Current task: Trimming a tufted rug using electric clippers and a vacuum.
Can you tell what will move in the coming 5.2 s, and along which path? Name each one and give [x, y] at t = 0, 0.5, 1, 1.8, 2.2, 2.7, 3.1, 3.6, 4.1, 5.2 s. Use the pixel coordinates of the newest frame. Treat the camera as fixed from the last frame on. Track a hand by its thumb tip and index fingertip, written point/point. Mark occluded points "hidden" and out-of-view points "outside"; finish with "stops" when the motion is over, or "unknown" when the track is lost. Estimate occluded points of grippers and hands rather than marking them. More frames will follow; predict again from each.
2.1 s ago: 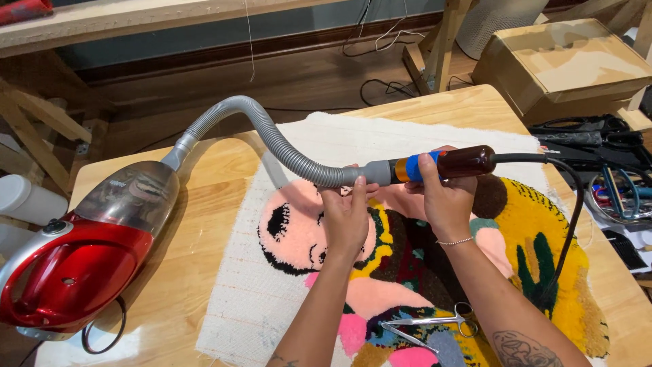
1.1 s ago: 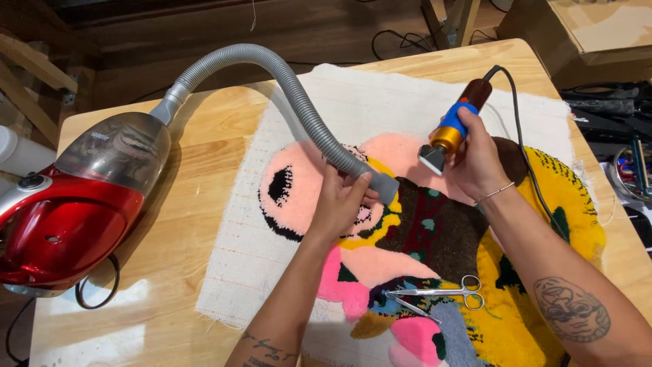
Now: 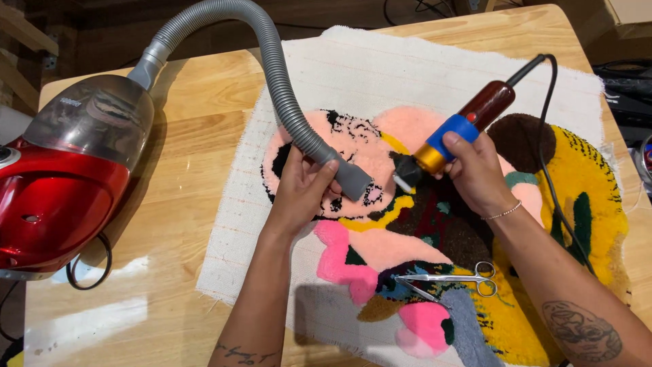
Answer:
electric clippers with blue tape: [455, 135] [455, 154] [448, 162] [450, 165] [455, 164] [451, 170] [459, 173] [452, 179] [457, 184] [454, 191]
grey vacuum hose with nozzle: [268, 39] [273, 40] [276, 42] [279, 44] [280, 46] [280, 46] [282, 47] [283, 48] stops
right hand: [453, 133]/[451, 132] [439, 165]/[442, 156] [432, 171]/[433, 165] [434, 173]/[438, 166] [439, 170]/[441, 166] [435, 175]/[436, 171] [444, 176]/[445, 174] [437, 180]/[435, 182] [440, 184]/[440, 184] [435, 190]/[434, 190]

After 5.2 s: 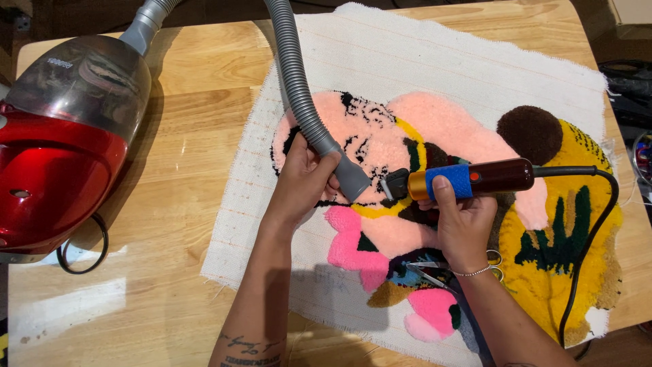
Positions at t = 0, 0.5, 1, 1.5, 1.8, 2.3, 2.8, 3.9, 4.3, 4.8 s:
electric clippers with blue tape: [458, 180] [462, 182] [450, 183] [460, 183] [453, 183] [457, 184] [444, 186] [516, 165] [486, 160] [464, 163]
grey vacuum hose with nozzle: [283, 22] [281, 23] [282, 24] [278, 25] [278, 25] [269, 25] [266, 28] [298, 36] [314, 35] [314, 39]
left hand: [338, 153]/[331, 140] [337, 153]/[331, 138] [337, 153]/[331, 138] [332, 152]/[326, 137] [332, 152]/[325, 136] [310, 148]/[308, 133] [306, 145]/[304, 134] [370, 166]/[360, 146] [363, 158]/[355, 141] [361, 156]/[355, 138]
right hand: [439, 179]/[437, 179] [442, 179]/[441, 179] [432, 180]/[430, 180] [440, 181]/[441, 180] [434, 181]/[434, 180] [437, 178]/[437, 179] [424, 181]/[428, 182] [489, 170]/[491, 163] [452, 166]/[477, 156] [433, 169]/[454, 158]

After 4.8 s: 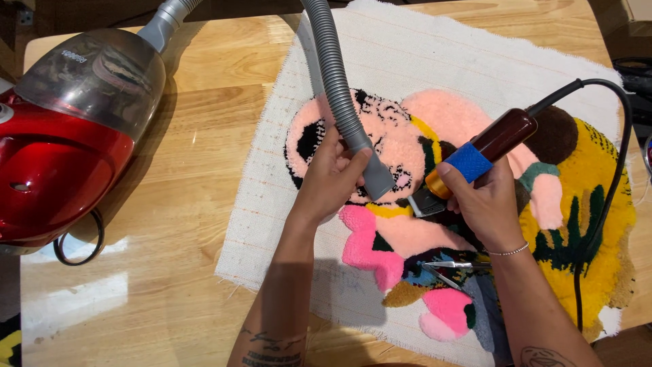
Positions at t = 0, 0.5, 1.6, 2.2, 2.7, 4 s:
electric clippers with blue tape: [475, 160] [463, 166] [457, 178] [466, 179] [454, 184] [446, 190]
right hand: [443, 166]/[464, 155] [434, 169]/[453, 158] [430, 178]/[451, 168] [433, 179]/[456, 171] [427, 181]/[446, 177] [418, 188]/[436, 184]

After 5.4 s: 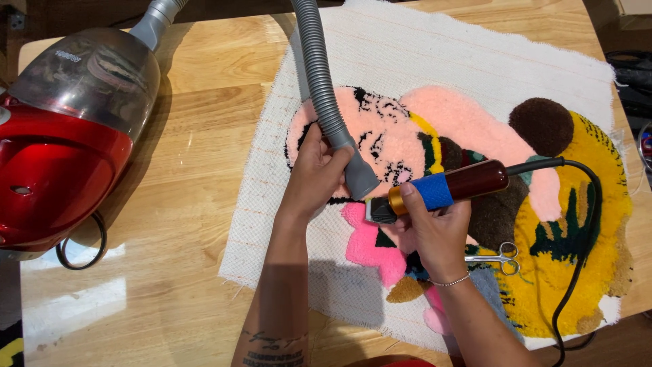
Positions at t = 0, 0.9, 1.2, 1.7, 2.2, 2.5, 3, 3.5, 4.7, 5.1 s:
electric clippers with blue tape: [438, 191] [466, 185] [452, 184] [441, 193] [449, 193] [440, 195] [437, 195] [492, 200] [462, 191] [472, 195]
grey vacuum hose with nozzle: [310, 24] [317, 26] [314, 25] [313, 25] [312, 26] [312, 26] [307, 26] [316, 26] [296, 27] [295, 26]
left hand: [349, 148]/[345, 132] [352, 150]/[352, 127] [352, 150]/[351, 128] [350, 149]/[348, 129] [348, 150]/[344, 134] [349, 151]/[345, 134] [348, 152]/[345, 132] [368, 156]/[361, 135] [335, 144]/[320, 106] [335, 143]/[318, 105]
right hand: [408, 186]/[421, 188] [436, 191]/[455, 180] [424, 193]/[441, 178] [412, 197]/[429, 186] [418, 199]/[433, 189] [407, 203]/[421, 192] [411, 201]/[419, 195] [466, 195]/[485, 183] [433, 198]/[459, 177] [439, 199]/[468, 180]

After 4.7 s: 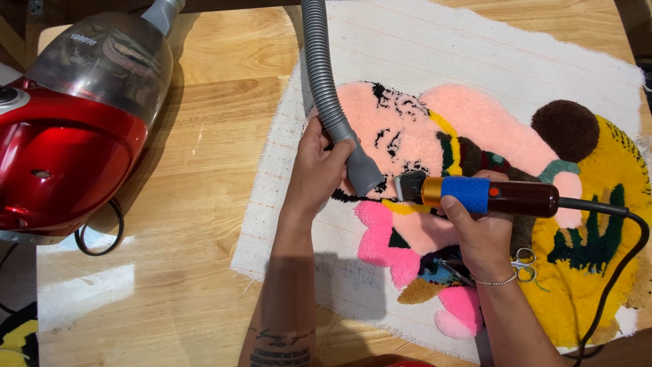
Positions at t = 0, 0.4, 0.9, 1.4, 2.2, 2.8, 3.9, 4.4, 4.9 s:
electric clippers with blue tape: [476, 195] [485, 198] [475, 200] [472, 201] [459, 204] [457, 208] [442, 211] [435, 216] [426, 214]
grey vacuum hose with nozzle: [315, 22] [313, 22] [311, 20] [308, 20] [304, 19] [296, 17] [286, 17] [279, 18] [277, 19]
left hand: [349, 142]/[334, 103] [348, 141]/[332, 103] [346, 143]/[332, 104] [345, 143]/[335, 110] [337, 140]/[335, 130] [322, 138]/[323, 125] [318, 135]/[320, 123] [309, 138]/[311, 131] [303, 139]/[307, 130]
right hand: [445, 200]/[473, 180] [451, 202]/[482, 183] [442, 203]/[474, 184] [439, 203]/[469, 186] [428, 205]/[459, 191] [426, 208]/[459, 196] [409, 209]/[444, 195] [399, 217]/[436, 199] [391, 216]/[427, 196]

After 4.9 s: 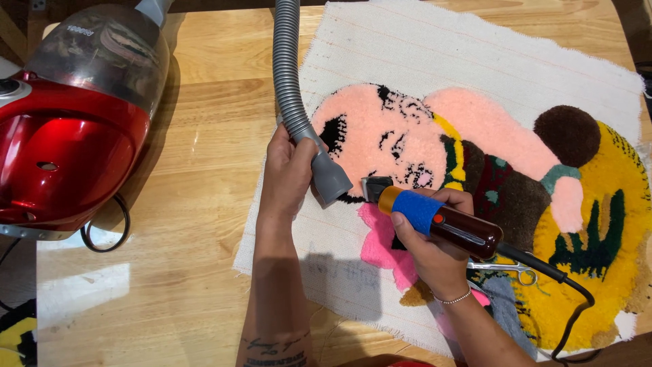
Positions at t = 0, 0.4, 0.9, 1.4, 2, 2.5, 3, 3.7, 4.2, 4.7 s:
electric clippers with blue tape: [431, 216] [450, 204] [520, 175] [529, 145] [493, 52] [466, 33] [438, 50] [457, 65] [505, 85] [476, 82]
grey vacuum hose with nozzle: [286, 22] [289, 23] [353, 28] [369, 20] outside outside outside outside outside outside
red handheld vacuum cleaner: [83, 118] [83, 118] [83, 118] [83, 118] [83, 118] [52, 125] [112, 175] [109, 193] stops
left hand: [310, 140]/[313, 132] [315, 145]/[315, 136] [391, 158]/[384, 145] [422, 161]/[409, 135] [420, 102]/[392, 63] [85, 144]/outside [160, 179]/[69, 147] [399, 122]/[391, 140] [404, 136]/[400, 135] [368, 137]/[358, 135]
right hand: [396, 218]/[432, 198] [419, 209]/[444, 192] [509, 171]/[502, 173] [545, 136]/[515, 137] [519, 38]/[461, 47] [491, 17]/[440, 26] [456, 40]/[413, 49] [490, 49]/[430, 60] [533, 74]/[489, 76] [458, 92]/[461, 76]

